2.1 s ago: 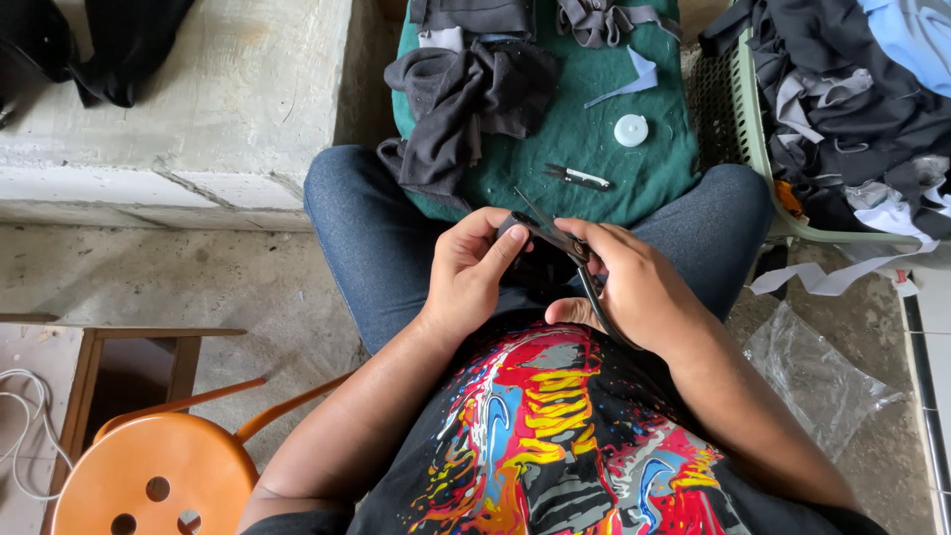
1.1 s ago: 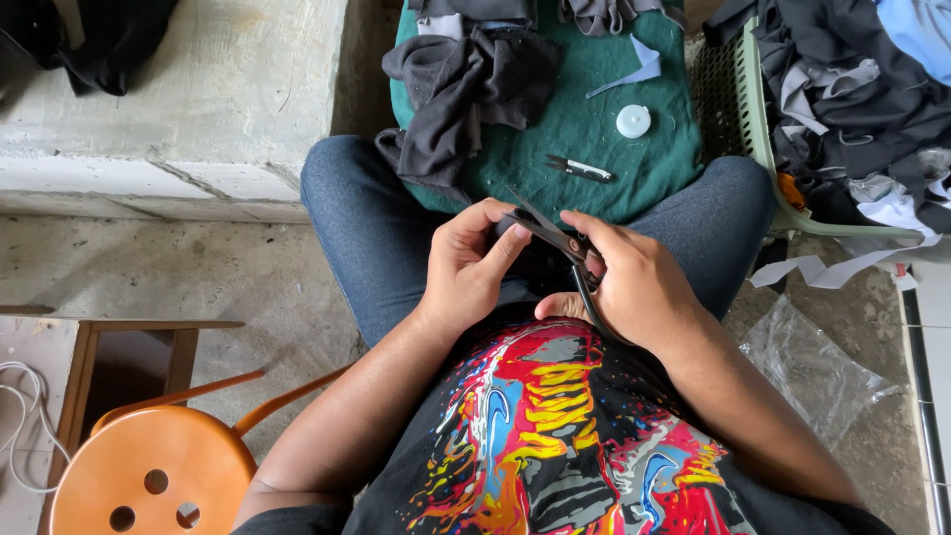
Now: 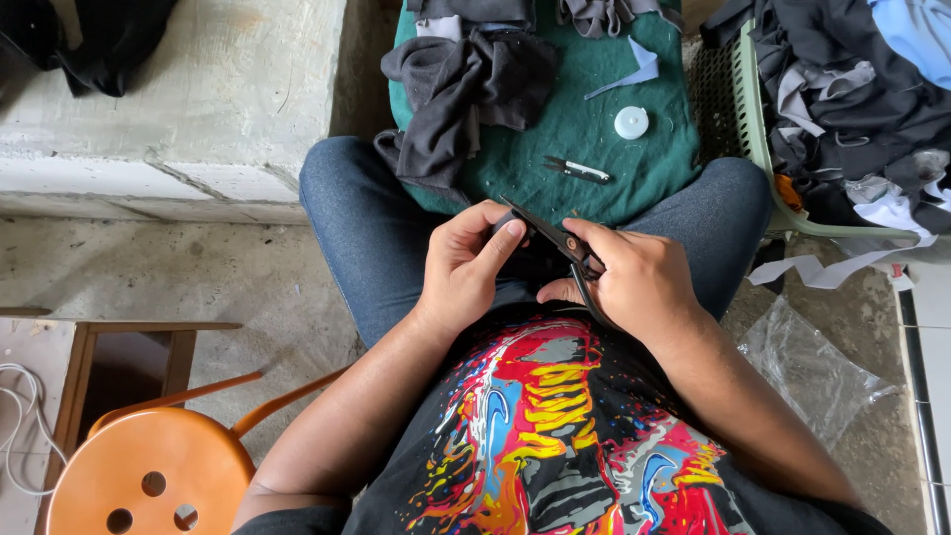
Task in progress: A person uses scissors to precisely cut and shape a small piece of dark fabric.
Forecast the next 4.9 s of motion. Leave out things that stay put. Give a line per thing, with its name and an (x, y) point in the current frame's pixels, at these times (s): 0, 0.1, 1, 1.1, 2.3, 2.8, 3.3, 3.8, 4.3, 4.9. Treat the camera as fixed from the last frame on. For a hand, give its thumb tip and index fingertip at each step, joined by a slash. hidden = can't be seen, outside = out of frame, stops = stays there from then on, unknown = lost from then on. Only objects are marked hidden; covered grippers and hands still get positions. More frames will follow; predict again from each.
black-handled scissors: (574, 250) (574, 250) (582, 237) (583, 234) (582, 239) (632, 212) (631, 216) (627, 218) (615, 220) (618, 254)
small dark fabric piece: (510, 227) (510, 227) (483, 245) (482, 245) (542, 243) (553, 242) (551, 243) (550, 240) (536, 238) (529, 237)
left hand: (521, 222)/(528, 235) (521, 223)/(530, 236) (475, 216)/(491, 249) (458, 210)/(489, 245) (542, 260)/(567, 207) (530, 228)/(551, 235) (522, 229)/(511, 174) (524, 236)/(540, 229) (534, 241)/(524, 218) (523, 233)/(512, 215)
right hand: (537, 293)/(565, 222) (537, 289)/(566, 223) (558, 245)/(586, 224) (560, 242)/(588, 219) (551, 248)/(567, 196) (578, 228)/(600, 180) (580, 225)/(605, 181) (571, 231)/(597, 183) (576, 240)/(585, 195) (580, 285)/(581, 208)

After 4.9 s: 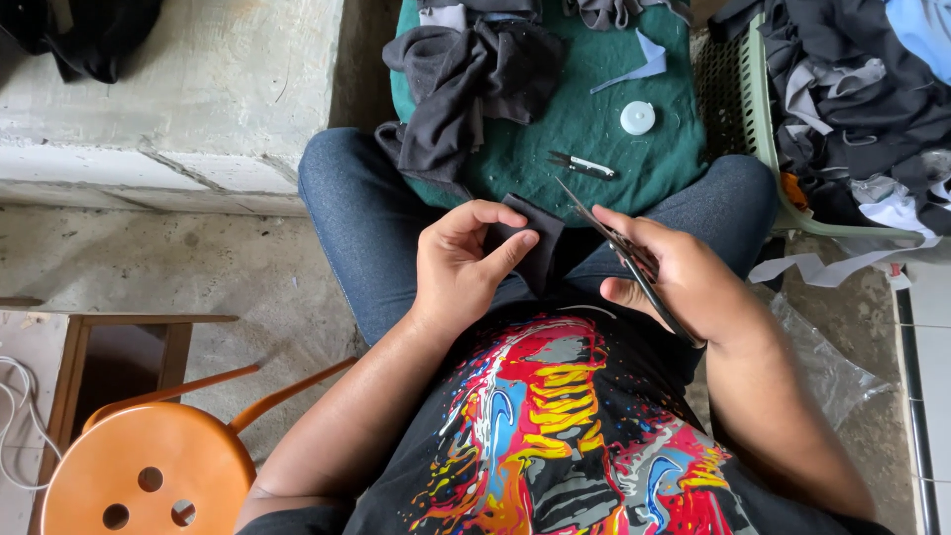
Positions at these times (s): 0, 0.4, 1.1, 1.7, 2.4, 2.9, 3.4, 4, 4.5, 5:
black-handled scissors: (626, 256) (603, 238) (596, 284) (604, 284) (601, 289) stops
small dark fabric piece: (535, 238) (534, 244) (498, 221) (506, 240) stops
left hand: (529, 233)/(518, 215) (537, 244)/(528, 224) (497, 219)/(488, 185) (510, 240)/(510, 212) (527, 249)/(528, 220) (529, 261)/(531, 235) (543, 271)/(542, 249) (542, 264)/(543, 241) stops
right hand: (586, 287)/(588, 208) (581, 260)/(577, 220) (560, 310)/(557, 263) (568, 313)/(563, 259) (561, 325)/(563, 267) (564, 326)/(563, 276) (566, 328)/(564, 284) (570, 327)/(568, 283) (573, 327)/(577, 289) (576, 325)/(579, 286)

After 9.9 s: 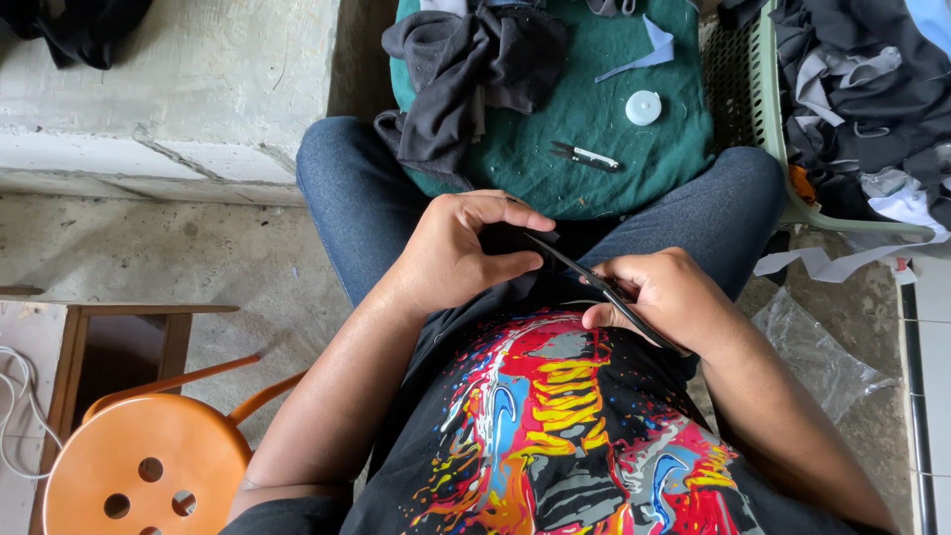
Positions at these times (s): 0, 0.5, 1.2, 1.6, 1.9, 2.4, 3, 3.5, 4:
black-handled scissors: (606, 291) (609, 296) (628, 286) (623, 285) (613, 285) (606, 286) (603, 286) (616, 287) (615, 286)
small dark fabric piece: (510, 241) (517, 242) (530, 252) (534, 251) (538, 255) stops
left hand: (541, 261)/(549, 226) (540, 261)/(548, 223) (535, 251)/(557, 224) (542, 256)/(561, 225) (543, 260)/(558, 227) (543, 265)/(560, 228) (544, 263)/(561, 226) (537, 264)/(552, 196) (545, 258)/(562, 210)
right hand: (583, 322)/(591, 285) (581, 324)/(589, 294) (597, 335)/(598, 282) (593, 335)/(603, 287) (582, 334)/(593, 289) (578, 328)/(603, 299) (575, 323)/(597, 299) (590, 348)/(586, 273) (588, 340)/(591, 285)

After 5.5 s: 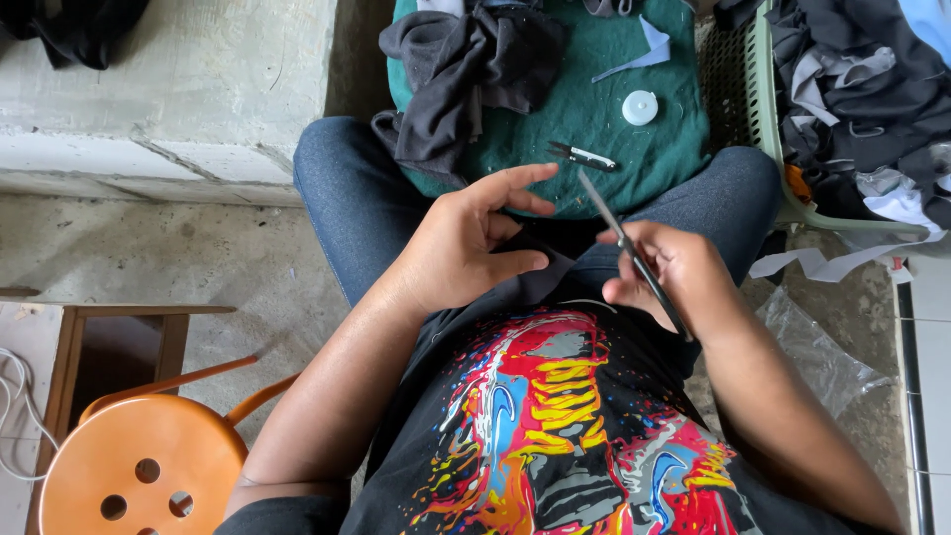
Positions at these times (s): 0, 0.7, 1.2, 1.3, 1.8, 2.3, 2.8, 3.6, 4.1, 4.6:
black-handled scissors: (636, 257) (635, 215) (644, 216) (643, 216) (643, 221) (625, 241) (635, 277) (624, 273) stops
left hand: (542, 262)/(547, 168) (545, 240)/(546, 244) (558, 252)/(569, 247) (570, 265)/(572, 248) (571, 260)/(564, 243) (569, 254)/(565, 246) (551, 239)/(547, 247) stops
right hand: (597, 295)/(606, 237) (583, 251)/(590, 203) (585, 248)/(596, 203) (587, 252)/(595, 204) (589, 250)/(597, 204) (591, 271)/(596, 210) (619, 332)/(602, 250) (606, 320)/(594, 261) (592, 323)/(592, 255) (588, 321)/(592, 260)

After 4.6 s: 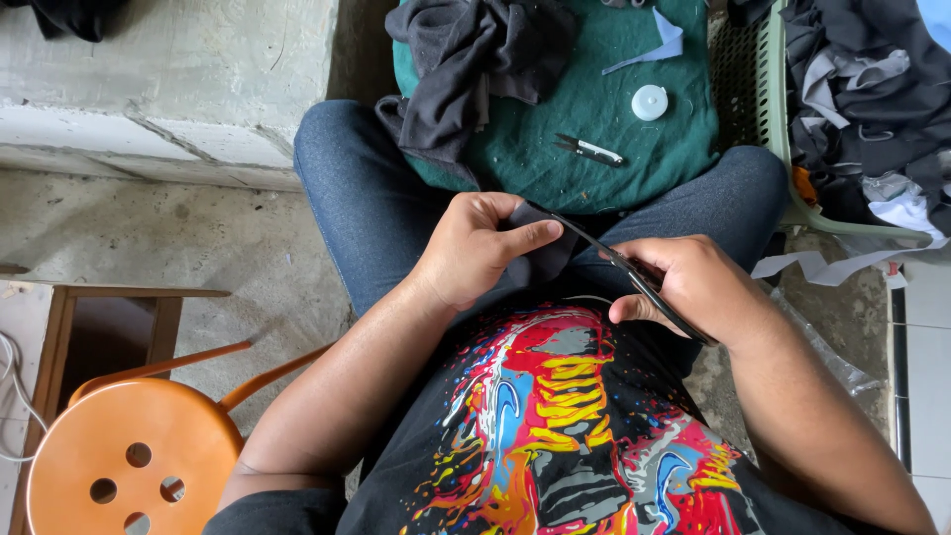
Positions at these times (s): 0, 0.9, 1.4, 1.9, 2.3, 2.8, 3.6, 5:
right hand: (594, 319)/(599, 257) (605, 316)/(610, 260) (604, 313)/(615, 261) (605, 310)/(617, 259) (606, 332)/(608, 250) (595, 330)/(606, 251) (595, 317)/(610, 247) (600, 330)/(609, 232)

